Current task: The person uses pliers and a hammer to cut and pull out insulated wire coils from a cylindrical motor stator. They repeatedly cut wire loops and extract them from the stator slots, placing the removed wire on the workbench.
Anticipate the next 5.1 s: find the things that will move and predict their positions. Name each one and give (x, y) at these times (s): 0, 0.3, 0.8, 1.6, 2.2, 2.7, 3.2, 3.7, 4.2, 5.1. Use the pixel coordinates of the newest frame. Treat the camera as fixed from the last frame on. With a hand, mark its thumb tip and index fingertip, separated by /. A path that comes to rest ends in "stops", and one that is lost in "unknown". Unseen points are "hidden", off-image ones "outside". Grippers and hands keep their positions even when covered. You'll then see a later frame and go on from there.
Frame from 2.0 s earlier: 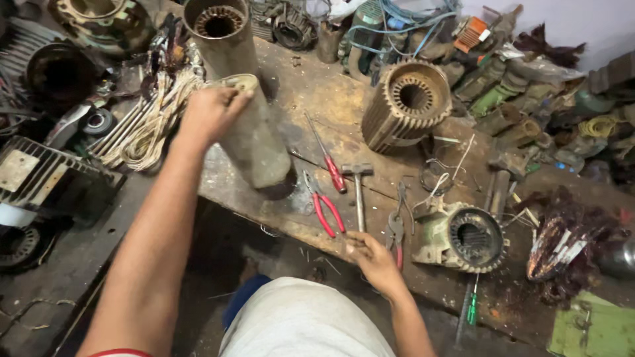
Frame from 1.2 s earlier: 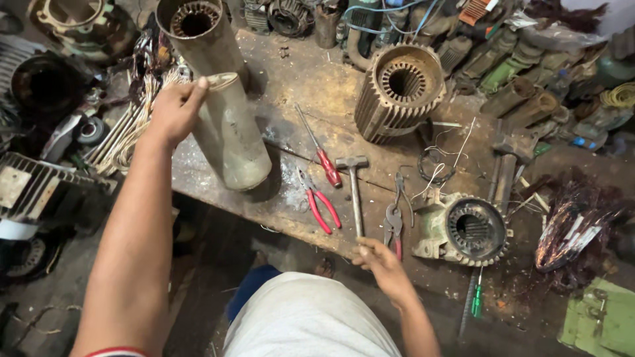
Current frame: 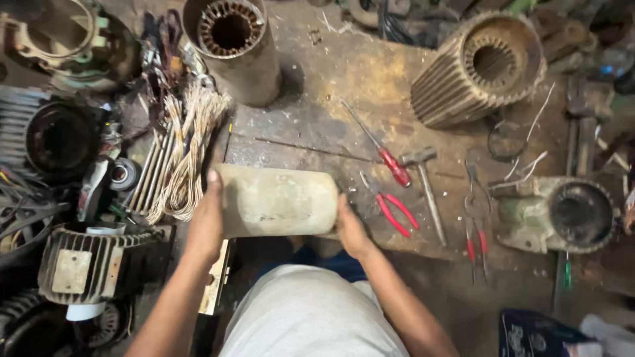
cream cylindrical motor stator with white windings: (276, 201) (316, 209) (344, 172) (289, 137) (326, 169) (333, 218) (333, 218) (322, 199) (317, 186) (317, 179)
bare metal cutting pliers: (474, 184) (474, 184) (474, 184) (474, 184) (474, 184) (482, 173) (491, 160) (392, 171) (373, 175) (371, 172)
left hand: (211, 179)/(224, 182) (254, 169)/(266, 172) (291, 160)/(295, 163) (288, 183)/(276, 146) (367, 190)/(344, 180) (352, 253)/(328, 226) (287, 281)/(276, 269) (300, 172)/(282, 173) (297, 155)/(288, 151) (308, 142)/(298, 143)
right hand: (344, 197)/(318, 195) (382, 217)/(367, 207) (346, 198)/(366, 180) (382, 217)/(389, 188) (448, 269)/(453, 255) (477, 185)/(479, 176) (480, 168)/(488, 158) (373, 181)/(386, 180) (362, 185)/(376, 182) (355, 180)/(366, 179)

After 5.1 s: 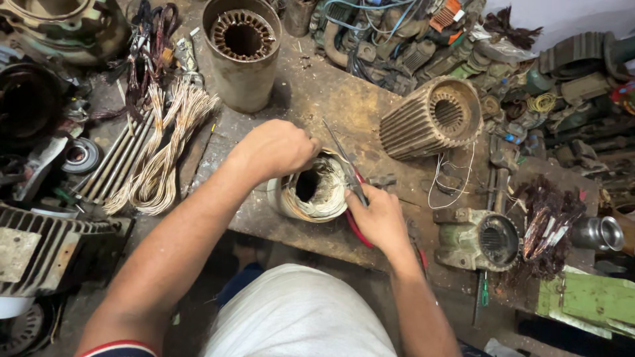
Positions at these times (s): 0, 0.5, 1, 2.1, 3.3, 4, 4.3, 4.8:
cream cylindrical motor stator with white windings: (310, 187) (314, 188) (314, 188) (314, 188) (323, 199) (327, 193) (315, 187) (313, 184)
bare metal cutting pliers: (356, 187) (368, 190) (365, 185) (405, 211) (413, 276) (386, 196) (385, 185) (383, 182)
cream insulation paper strip: (331, 171) (349, 170) (360, 150) (335, 49) hidden hidden hidden hidden
left hand: (309, 152)/(299, 153) (339, 131)/(326, 126) (363, 150)/(353, 117) (332, 47)/(328, 15) (361, 189)/(361, 176) (338, 154)/(330, 138) (337, 146)/(329, 131) (334, 140)/(329, 131)
right hand: (346, 191)/(353, 193) (356, 195)/(363, 198) (355, 189)/(360, 190) (401, 220)/(405, 196) (422, 285)/(410, 294) (416, 222)/(404, 193) (419, 215)/(400, 184) (418, 209)/(399, 177)

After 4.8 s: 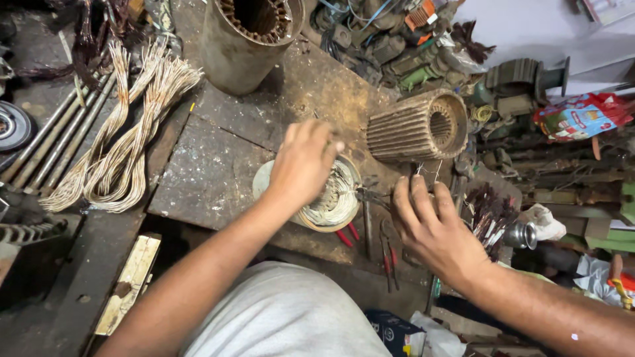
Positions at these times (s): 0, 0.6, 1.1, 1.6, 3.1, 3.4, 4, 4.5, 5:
bare metal cutting pliers: (379, 196) (382, 197) (383, 197) (382, 193) (368, 195) (423, 218) (383, 202) (381, 193) (387, 195)
left hand: (339, 146)/(333, 134) (326, 134)/(315, 114) (326, 134)/(317, 115) (327, 133)/(318, 111) (328, 132)/(317, 115) stops
right hand: (414, 231)/(400, 196) (419, 233)/(402, 198) (415, 232)/(401, 197) (418, 227)/(403, 186) (400, 200)/(388, 185) (418, 231)/(437, 224) (414, 227)/(406, 191) (421, 212)/(420, 187) (420, 198)/(407, 181)

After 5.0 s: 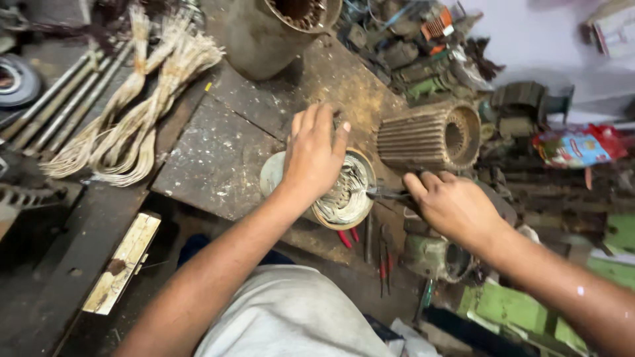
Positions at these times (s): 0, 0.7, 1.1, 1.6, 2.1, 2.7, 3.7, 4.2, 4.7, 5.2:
cream cylindrical motor stator with white windings: (323, 185) (332, 199) (337, 209) (342, 232) (332, 215) (357, 253) (331, 215) (327, 208) (325, 201) (330, 209)
bare metal cutting pliers: (394, 194) (389, 203) (359, 222) (429, 237) (373, 256) (400, 257) (382, 246) (381, 240) (384, 239) (397, 249)
left hand: (345, 127)/(332, 108) (344, 138)/(336, 119) (341, 148)/(334, 135) (348, 216)/(339, 194) (323, 253)/(313, 235) (369, 260)/(360, 241) (368, 181)/(364, 169) (366, 174)/(368, 153) (366, 172)/(368, 151) (374, 177)/(372, 159)
right hand: (428, 200)/(415, 182) (380, 217)/(387, 214) (350, 228)/(343, 235) (419, 251)/(431, 237) (365, 273)/(370, 274) (401, 264)/(388, 253) (399, 275)/(401, 254) (410, 263)/(406, 246) (415, 252)/(411, 239) (399, 265)/(408, 257)

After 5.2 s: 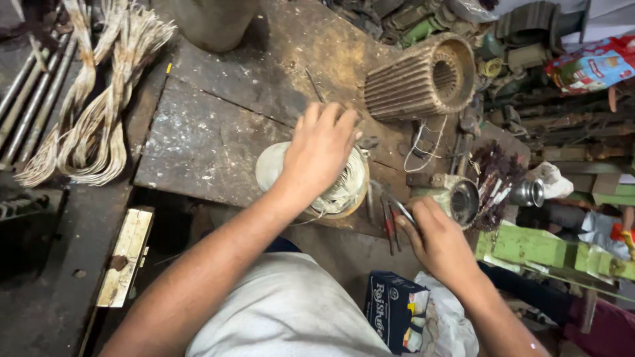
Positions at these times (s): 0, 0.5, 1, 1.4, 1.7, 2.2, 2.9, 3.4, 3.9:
cream cylindrical motor stator with white windings: (317, 176) (318, 176) (314, 170) (319, 174) (321, 183) (330, 199) (344, 211) (344, 211) (342, 202)
bare metal cutting pliers: (397, 206) (377, 203) (374, 202) (381, 205) (375, 226) (377, 234) (384, 238) (381, 233) (382, 239)
left hand: (357, 135)/(352, 116) (358, 137)/(353, 123) (359, 131)/(352, 118) (360, 132)/(356, 117) (363, 162)/(357, 148) (355, 182)/(368, 172) (342, 261)/(328, 236) (300, 299)/(301, 268) (306, 229)/(314, 200)
right hand: (400, 222)/(409, 212) (403, 232)/(400, 202) (404, 228)/(393, 203) (384, 214)/(397, 211) (370, 232)/(361, 235) (374, 238)/(364, 239) (383, 243)/(374, 245) (380, 240)/(371, 240) (380, 244)/(370, 246)

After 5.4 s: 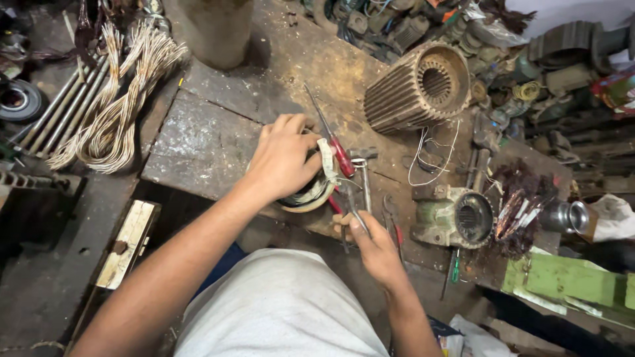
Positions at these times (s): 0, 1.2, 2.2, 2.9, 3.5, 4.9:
cream cylindrical motor stator with white windings: (298, 175) (290, 161) (291, 147) (312, 157) (298, 166) (311, 166)
bare metal cutting pliers: (353, 206) (363, 170) (345, 172) (382, 200) (366, 180) (365, 220)
left hand: (321, 156)/(318, 141) (323, 139)/(320, 123) (310, 146)/(315, 123) (314, 152)/(326, 128) (332, 146)/(323, 139) (327, 166)/(327, 156)
right hand: (353, 218)/(339, 218) (387, 194)/(378, 162) (370, 183)/(374, 170) (375, 210)/(383, 209) (388, 207)/(385, 176) (361, 232)/(356, 231)

